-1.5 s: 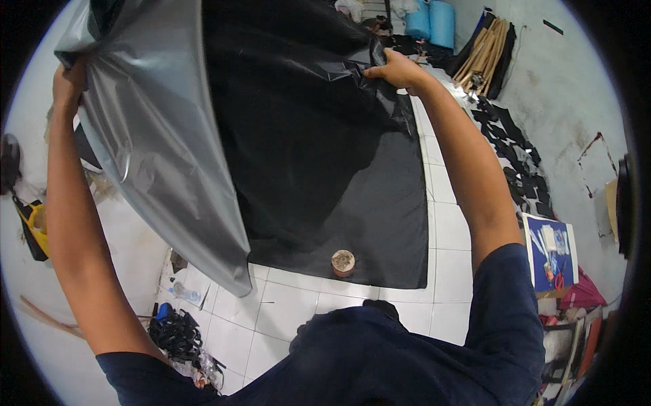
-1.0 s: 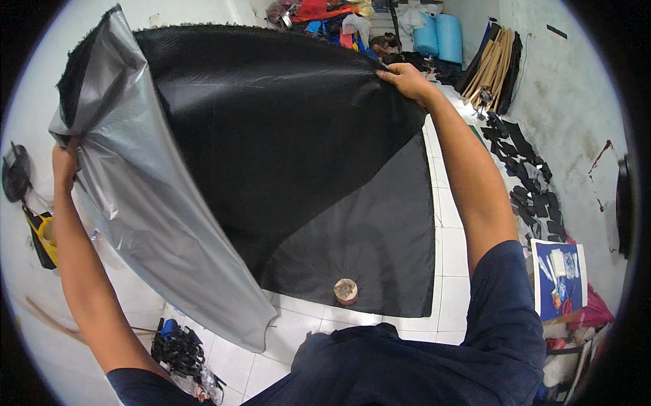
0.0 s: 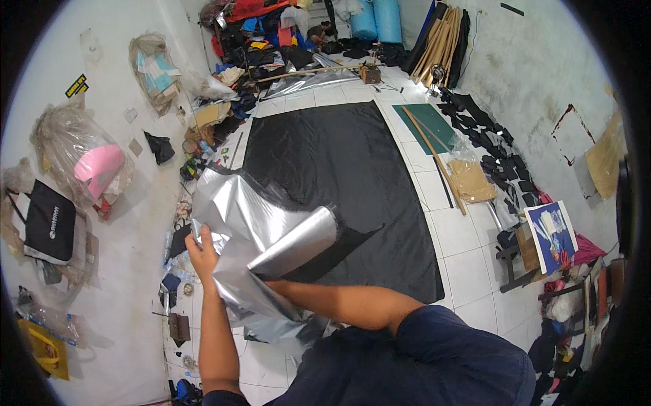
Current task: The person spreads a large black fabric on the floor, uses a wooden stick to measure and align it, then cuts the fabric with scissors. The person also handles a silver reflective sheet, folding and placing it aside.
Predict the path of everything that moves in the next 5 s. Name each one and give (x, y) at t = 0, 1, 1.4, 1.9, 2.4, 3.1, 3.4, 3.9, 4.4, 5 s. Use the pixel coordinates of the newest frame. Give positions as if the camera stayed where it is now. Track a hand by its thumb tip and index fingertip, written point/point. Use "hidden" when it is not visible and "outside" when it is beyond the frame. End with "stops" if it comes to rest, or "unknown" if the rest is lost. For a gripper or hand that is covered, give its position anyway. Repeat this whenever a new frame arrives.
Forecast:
black fabric sheet with silver backing: (273, 244) (350, 213) (366, 181) (317, 153) (309, 106) (268, 135) (296, 81) (292, 111) (280, 112) (298, 45)
left hand: (201, 228)/(200, 231) (255, 224)/(237, 223) (352, 178)/(341, 173) (220, 86)/(207, 80) (167, 108)/(159, 110) (172, 101)/(167, 103) (189, 119)/(182, 112) (276, 107)/(275, 108) (215, 38)/(214, 36) (134, 69)/(128, 74)
right hand: (258, 274)/(260, 273) (392, 205)/(392, 194) (417, 201)/(396, 190) (372, 235)/(353, 242) (354, 86)/(359, 82) (321, 136)/(323, 136) (325, 79)/(326, 66) (357, 105)/(343, 104) (325, 145)/(323, 148) (375, 25)/(374, 20)

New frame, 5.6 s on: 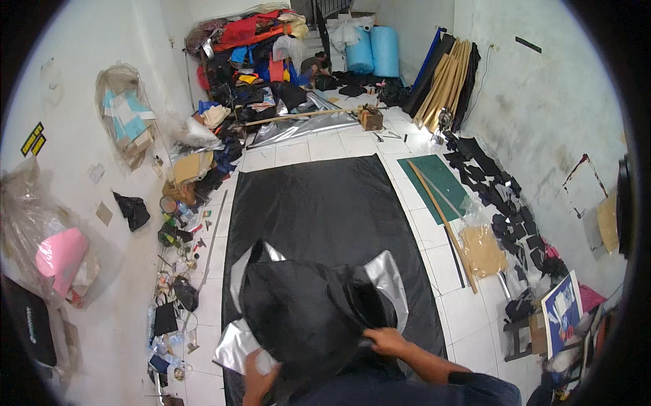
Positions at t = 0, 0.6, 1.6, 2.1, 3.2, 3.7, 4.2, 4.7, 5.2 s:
black fabric sheet with silver backing: (310, 315) (311, 306) (266, 334) (327, 322) (324, 122) (288, 263) outside (336, 375) (330, 364)
left hand: (274, 370)/(257, 355) (315, 337)/(312, 317) (96, 347)/(84, 328) outside (79, 170)/(75, 169) (68, 309)/(65, 312) unknown
right hand: (371, 348)/(365, 337) (355, 320)/(352, 308) (459, 253)/(459, 250) (454, 321)/(459, 312) (484, 6)/(477, 9) unknown

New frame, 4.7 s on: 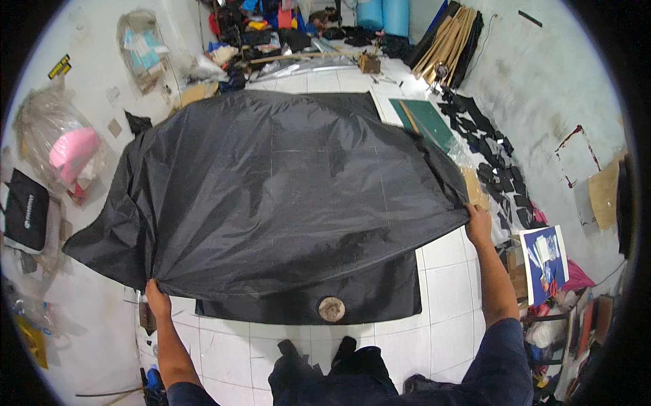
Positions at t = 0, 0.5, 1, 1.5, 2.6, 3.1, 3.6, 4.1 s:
black fabric sheet with silver backing: (280, 193) (295, 238) (316, 245) (317, 244) (323, 249) (329, 255) (331, 246) (327, 257)
left hand: (158, 293)/(154, 281) (203, 302)/(199, 295) (232, 302)/(230, 297) (233, 308)/(231, 304) (249, 313)/(250, 304) (246, 311)/(242, 301) (270, 292)/(258, 279) (269, 291)/(259, 280)
right hand: (473, 216)/(469, 206) (430, 257)/(430, 249) (420, 273)/(421, 269) (416, 288)/(417, 282) (425, 300)/(427, 295) (394, 309)/(405, 291) unknown

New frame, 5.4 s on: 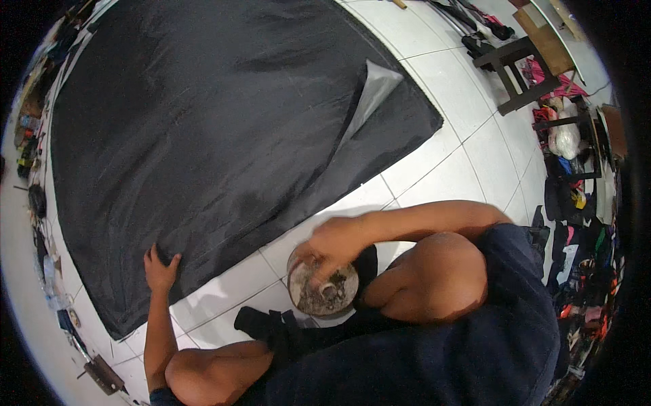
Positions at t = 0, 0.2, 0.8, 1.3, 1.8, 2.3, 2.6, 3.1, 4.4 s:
black fabric sheet with silver backing: (214, 127) (223, 114) (249, 104) (251, 102) (253, 99) (255, 107) (243, 149) (184, 151) (139, 200)
left hand: (177, 256)/(151, 244) (171, 266)/(148, 250) (187, 271)/(160, 264) (191, 281)/(164, 274) (191, 281)/(163, 272) (193, 283)/(166, 274) (195, 278)/(165, 271) (206, 272)/(172, 267) (113, 282)/(106, 295)
right hand: (313, 278)/(312, 257) (307, 169)/(300, 144) (407, 123)/(419, 110) (408, 126)/(419, 117) (408, 127)/(420, 118) (411, 125)/(424, 118) (413, 122)/(426, 115) (414, 119)/(423, 107) (365, 176)/(361, 143)

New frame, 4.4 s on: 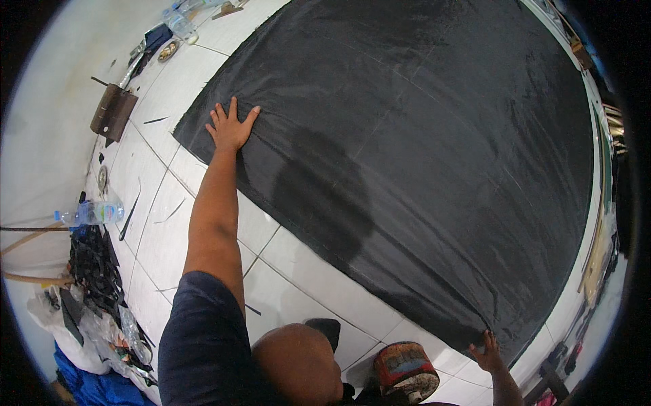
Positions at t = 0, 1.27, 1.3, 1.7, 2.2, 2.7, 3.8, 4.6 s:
black fabric sheet with silver backing: (407, 142) (466, 168) (475, 177) (481, 188) (481, 195) (481, 196) (435, 195) (421, 173)
left hand: (261, 109)/(232, 98) (376, 248)/(375, 206) (374, 247)/(374, 205) (351, 242)/(370, 190) (348, 239)/(363, 184) (349, 238)/(364, 186) (355, 247)/(362, 193) (359, 247)/(365, 192)
right hand: (470, 350)/(489, 330) (465, 347)/(483, 334) (466, 345)/(484, 334) (502, 338)/(510, 338) (508, 340)/(514, 341) (509, 341)/(516, 343) (508, 339)/(516, 340) (502, 343)/(507, 335)

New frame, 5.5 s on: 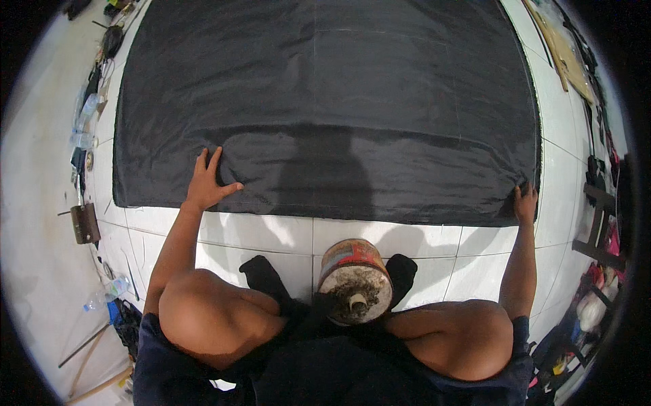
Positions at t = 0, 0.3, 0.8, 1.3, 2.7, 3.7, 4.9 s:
black fabric sheet with silver backing: (325, 91) (331, 85) outside stops
round cement-filled can weight: (355, 284) (355, 284) (350, 271) (365, 167) stops
right hand: (517, 183)/(530, 180) (370, 291)/(359, 259) (354, 289)/(357, 268) (365, 184)/(382, 168) unknown

